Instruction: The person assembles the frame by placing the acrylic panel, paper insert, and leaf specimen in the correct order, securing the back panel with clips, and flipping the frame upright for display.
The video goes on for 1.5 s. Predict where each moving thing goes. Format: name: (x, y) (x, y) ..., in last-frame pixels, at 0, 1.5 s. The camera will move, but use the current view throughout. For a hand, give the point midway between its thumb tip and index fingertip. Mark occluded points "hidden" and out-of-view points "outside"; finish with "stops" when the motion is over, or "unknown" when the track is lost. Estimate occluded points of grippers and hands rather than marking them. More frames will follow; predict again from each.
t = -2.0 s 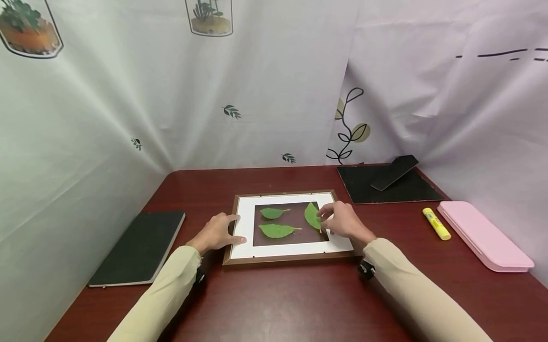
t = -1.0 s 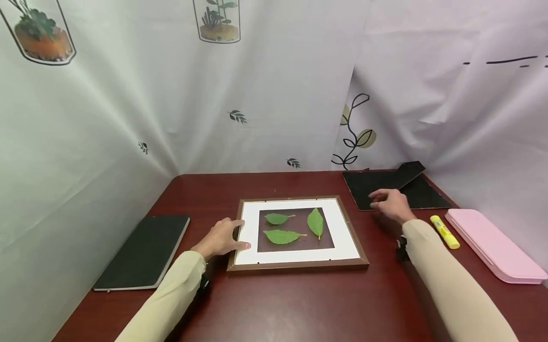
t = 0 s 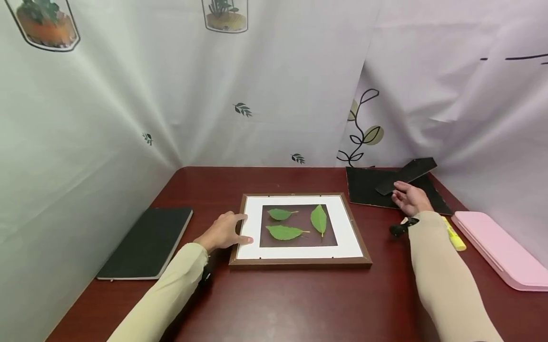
black back panel with stand: (396, 189) (357, 178)
left hand: (243, 232) (268, 211)
right hand: (392, 182) (355, 168)

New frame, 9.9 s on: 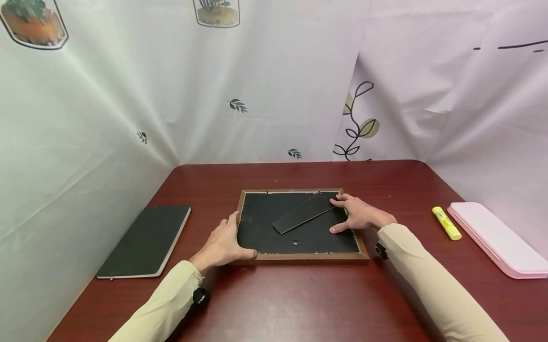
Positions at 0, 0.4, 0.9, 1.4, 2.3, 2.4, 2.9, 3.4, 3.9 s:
right hand: (328, 216) (328, 216) (327, 218) (322, 225) (324, 233) (322, 234) (323, 233) (321, 233) (315, 217)

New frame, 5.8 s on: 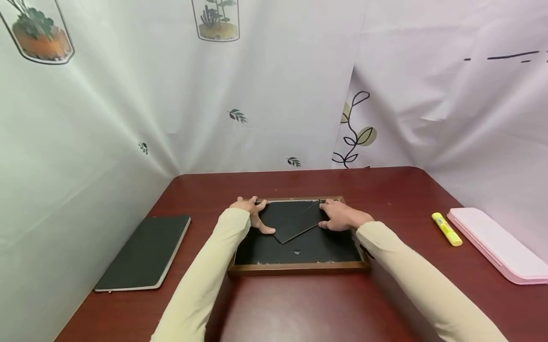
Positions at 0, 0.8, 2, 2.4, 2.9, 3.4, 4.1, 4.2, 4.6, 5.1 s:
wooden picture frame: (297, 233) (298, 233) (263, 186) (259, 179) (274, 175) (276, 171) (282, 174) (282, 175) (279, 178) (285, 177)
black back panel with stand: (297, 232) (298, 231) (269, 183) (277, 172) (298, 175) (301, 180) (309, 190) (310, 191) (314, 193) (285, 179)
left hand: (265, 216) (251, 234) (219, 152) (264, 140) (283, 172) (278, 213) (280, 218) (278, 219) (264, 225) (293, 222)
right hand: (316, 217) (295, 222) (276, 182) (272, 174) (286, 176) (290, 181) (300, 193) (302, 194) (309, 194) (324, 173)

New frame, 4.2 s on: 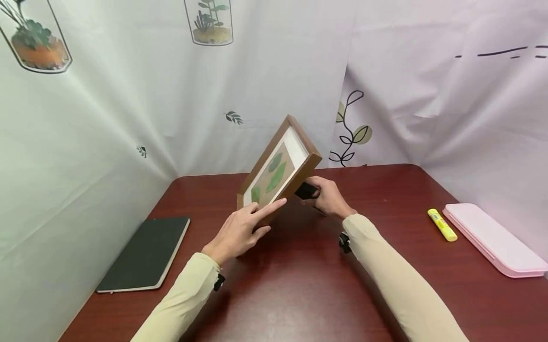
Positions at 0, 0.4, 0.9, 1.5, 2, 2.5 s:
wooden picture frame: (277, 175) (274, 179) (280, 177) (287, 184) stops
black back panel with stand: (304, 190) (309, 192) (280, 179) (287, 184) stops
green leaf: (256, 195) (253, 197) (260, 198) (274, 204) (276, 204) (279, 206)
left hand: (272, 218) (259, 224) (287, 221) (315, 220) (235, 195) (241, 201)
right hand: (297, 193) (305, 193) (318, 172) (331, 160) (320, 150) (326, 173)

